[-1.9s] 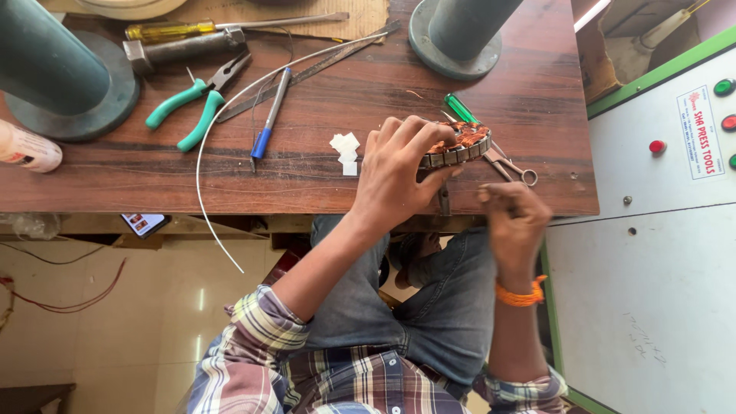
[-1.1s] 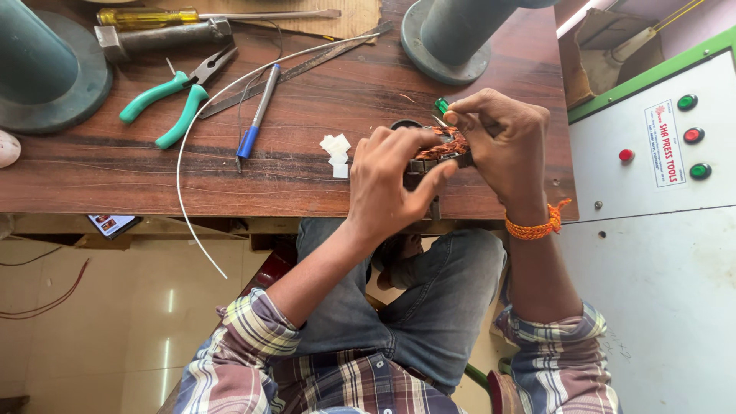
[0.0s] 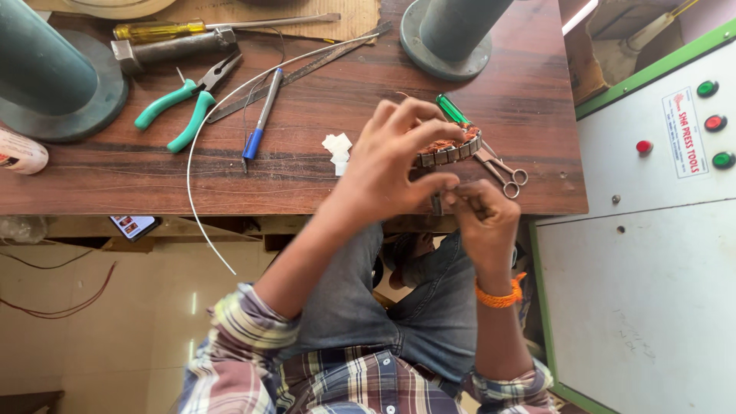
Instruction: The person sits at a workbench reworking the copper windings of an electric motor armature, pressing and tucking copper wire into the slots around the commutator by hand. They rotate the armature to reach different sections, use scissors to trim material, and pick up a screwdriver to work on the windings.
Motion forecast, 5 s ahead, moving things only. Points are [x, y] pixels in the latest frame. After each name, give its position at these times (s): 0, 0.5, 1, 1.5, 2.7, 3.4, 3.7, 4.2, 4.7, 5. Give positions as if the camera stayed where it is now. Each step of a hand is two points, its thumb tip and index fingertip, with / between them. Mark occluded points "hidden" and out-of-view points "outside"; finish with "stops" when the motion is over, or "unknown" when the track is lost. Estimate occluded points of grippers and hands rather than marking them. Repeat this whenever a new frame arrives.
left hand: [445, 173]/[449, 138] [446, 168]/[445, 138] [450, 157]/[439, 130] [432, 143]/[441, 134] [452, 170]/[445, 140] [450, 132]/[437, 110] [446, 133]/[456, 127] [436, 147]/[447, 129] [455, 169]/[449, 142] [434, 168]/[434, 143]
right hand: [453, 193]/[454, 193] [498, 145]/[507, 147] [452, 103]/[460, 100] [443, 143]/[455, 140] [502, 166]/[510, 167] [453, 107]/[458, 103] [457, 108]/[469, 106] [446, 189]/[451, 193] [501, 167]/[511, 168] [474, 138]/[484, 139]

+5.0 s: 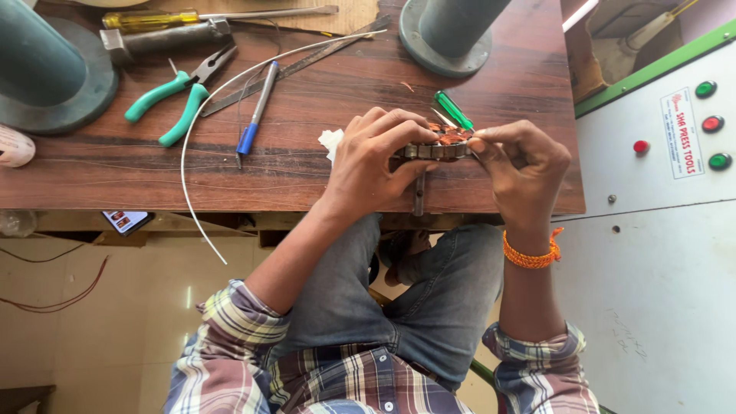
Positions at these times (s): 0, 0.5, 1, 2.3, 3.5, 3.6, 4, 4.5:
left hand: [433, 166]/[433, 141] [443, 141]/[427, 127] [421, 139]/[432, 131] [435, 166]/[436, 138] [430, 138]/[439, 132] [422, 141]/[432, 133] [422, 145]/[436, 138] [429, 186]/[432, 145]
right hand: [473, 136]/[483, 138] [442, 107]/[447, 105] [426, 159]/[435, 157] [474, 176]/[473, 174] [445, 137]/[456, 131] [435, 157]/[444, 152] [420, 181]/[423, 181] [433, 186]/[427, 180]

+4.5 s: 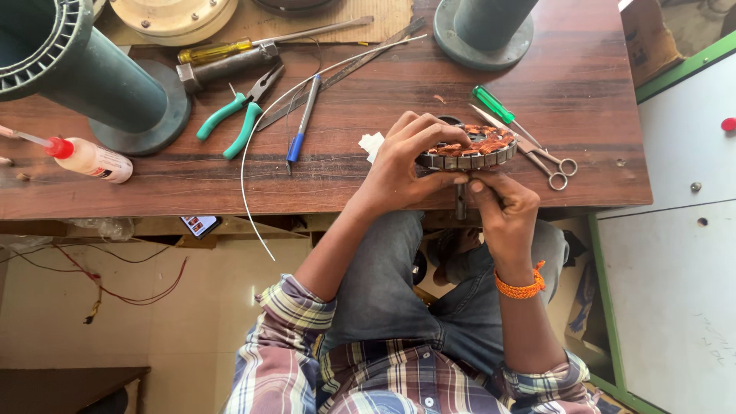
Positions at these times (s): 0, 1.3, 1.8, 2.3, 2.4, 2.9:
copper-wound motor armature: [466, 147] [480, 154] [472, 147] [465, 141] [463, 139] [464, 135]
left hand: [465, 182]/[465, 141] [483, 177]/[474, 129] unknown
right hand: [471, 182]/[465, 177] [482, 180]/[473, 178] [513, 152]/[509, 169] [501, 147]/[497, 150] [503, 149]/[500, 148] [526, 154]/[530, 153]

